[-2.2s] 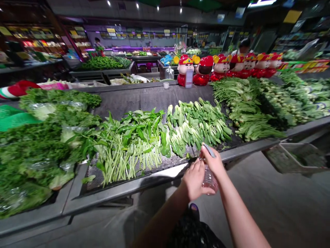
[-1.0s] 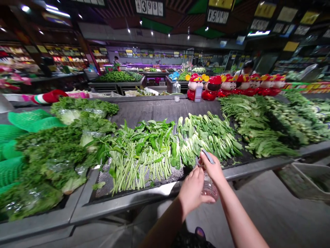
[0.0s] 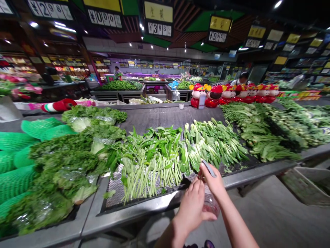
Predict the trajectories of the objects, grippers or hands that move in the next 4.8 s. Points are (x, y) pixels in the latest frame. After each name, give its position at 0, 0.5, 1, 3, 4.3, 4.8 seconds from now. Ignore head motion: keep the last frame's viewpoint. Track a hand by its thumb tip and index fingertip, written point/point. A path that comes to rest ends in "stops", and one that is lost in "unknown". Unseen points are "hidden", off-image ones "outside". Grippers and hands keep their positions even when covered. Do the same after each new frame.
clear pink spray bottle with grey top: (209, 196) (209, 192) (207, 182) (166, 204) (142, 227) (130, 233)
left hand: (218, 224)/(205, 181) (218, 218)/(205, 176) (217, 208)/(201, 169) (170, 232)/(167, 188) outside/(148, 210) outside/(139, 210)
right hand: (202, 165)/(200, 171) (201, 160)/(199, 166) (197, 156)/(195, 159) (163, 169)/(164, 173) (140, 187)/(146, 184) (129, 191)/(137, 185)

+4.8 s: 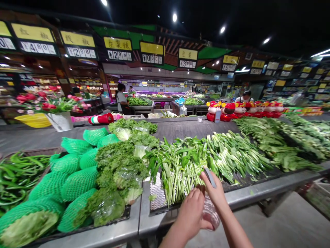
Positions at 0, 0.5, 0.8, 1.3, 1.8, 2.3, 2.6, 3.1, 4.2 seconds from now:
clear pink spray bottle with grey top: (209, 205) (204, 202) (203, 203) (195, 203) (177, 208) (168, 213) (163, 224) (169, 246) outside
left hand: (215, 235)/(208, 192) (210, 232)/(199, 188) (209, 231)/(199, 190) (200, 235)/(194, 191) (177, 236)/(178, 193) (167, 237)/(169, 197) outside/(166, 207) outside/(172, 231) outside/(194, 239)
right hand: (203, 174)/(201, 172) (197, 171)/(194, 170) (196, 173)/(194, 171) (191, 173)/(190, 171) (176, 176)/(176, 172) (166, 178)/(168, 177) (164, 187)/(161, 192) (170, 202)/(168, 211) (191, 203)/(190, 211)

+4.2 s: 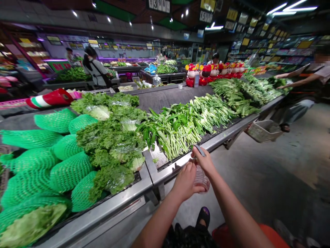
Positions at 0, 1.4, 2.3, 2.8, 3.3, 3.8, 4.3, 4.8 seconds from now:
clear pink spray bottle with grey top: (200, 174) (208, 134) (211, 140) (219, 144) (222, 150) (223, 148) (226, 133) (234, 129)
left hand: (206, 191)/(200, 167) (208, 151)/(202, 128) (216, 155)/(209, 134) (223, 158)/(215, 136) (226, 165)/(218, 143) (227, 161)/(220, 141) (230, 147)/(222, 128) (236, 142)/(229, 124)
right hand: (194, 148)/(192, 154) (210, 110)/(204, 114) (210, 120)/(206, 124) (217, 123)/(213, 126) (219, 129)/(215, 133) unknown

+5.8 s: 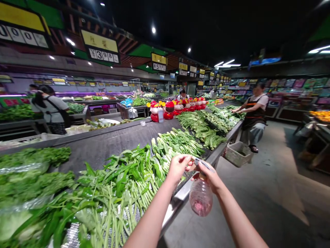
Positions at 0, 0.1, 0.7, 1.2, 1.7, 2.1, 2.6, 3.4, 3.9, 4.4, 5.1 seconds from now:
clear pink spray bottle with grey top: (201, 192) (202, 191) (197, 188) (189, 186) (185, 186) (184, 189) (198, 199) (215, 192) (218, 183) (217, 172) (201, 166)
left hand: (192, 156)/(194, 158) (194, 156)/(195, 162) (189, 158)/(189, 164) (187, 178)/(176, 164) (191, 206)/(178, 178) (189, 207)/(179, 181) (206, 218)/(190, 189) (223, 207)/(205, 184) (226, 196)/(209, 175) (222, 185)/(208, 167) (206, 177)/(192, 161)
right hand: (198, 163)/(191, 161) (198, 163)/(191, 161) (192, 164)/(185, 163) (184, 159)/(180, 162) (178, 163)/(175, 164) (177, 166)/(176, 172) (188, 174)/(187, 180) (202, 172)/(197, 170) (206, 164)/(204, 167) (207, 155)/(203, 155) (190, 148)/(190, 154)

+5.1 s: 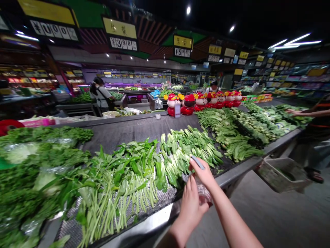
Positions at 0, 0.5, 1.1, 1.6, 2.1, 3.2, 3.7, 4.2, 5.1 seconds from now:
clear pink spray bottle with grey top: (202, 188) (201, 176) (205, 173) (207, 185) (221, 198) (244, 199) (245, 189) (243, 184) (224, 160)
left hand: (206, 204)/(193, 176) (207, 192)/(195, 164) (210, 189)/(197, 161) (211, 204)/(201, 173) (226, 218)/(212, 184) unknown
right hand: (192, 160)/(191, 167) (194, 151)/(192, 154) (197, 147)/(195, 153) (201, 159)/(199, 162) (212, 169)/(209, 168) (231, 170)/(226, 172) (233, 162)/(227, 161) (230, 157)/(225, 161) (216, 145)/(212, 142)

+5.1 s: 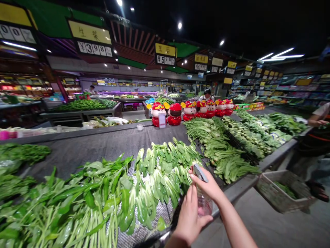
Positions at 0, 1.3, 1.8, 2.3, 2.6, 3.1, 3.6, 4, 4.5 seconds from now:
clear pink spray bottle with grey top: (203, 198) (221, 181) (226, 174) (230, 175) (236, 183) (239, 194) (239, 210) (229, 192) (221, 189)
left hand: (210, 218)/(195, 183) (228, 197)/(210, 171) (234, 188)/(215, 164) (239, 191)/(221, 166) (243, 201)/(225, 173) (249, 213)/(227, 181) (252, 231)/(227, 193) (237, 211)/(220, 178) (228, 208)/(212, 176)
right hand: (192, 175)/(190, 169) (208, 157)/(207, 163) (213, 152)/(210, 155) (219, 154)/(214, 154) (223, 159)/(219, 164) (223, 167)/(220, 174) (222, 178)/(219, 180) (216, 164)/(214, 168) (209, 162)/(207, 165)

